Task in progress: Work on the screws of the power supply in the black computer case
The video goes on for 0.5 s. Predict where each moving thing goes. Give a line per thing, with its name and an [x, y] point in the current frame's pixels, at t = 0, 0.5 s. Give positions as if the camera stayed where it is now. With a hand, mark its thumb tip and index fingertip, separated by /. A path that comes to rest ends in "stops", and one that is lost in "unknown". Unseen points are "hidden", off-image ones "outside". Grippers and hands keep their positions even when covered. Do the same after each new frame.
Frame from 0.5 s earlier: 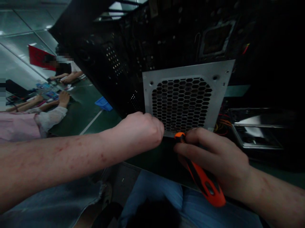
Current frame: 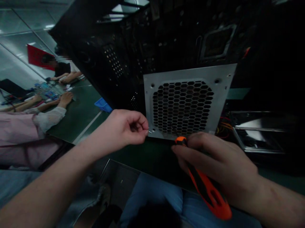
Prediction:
small silver screw: [150, 132] [165, 160]
left hand: [146, 132]/[146, 134] [160, 157]/[165, 156]

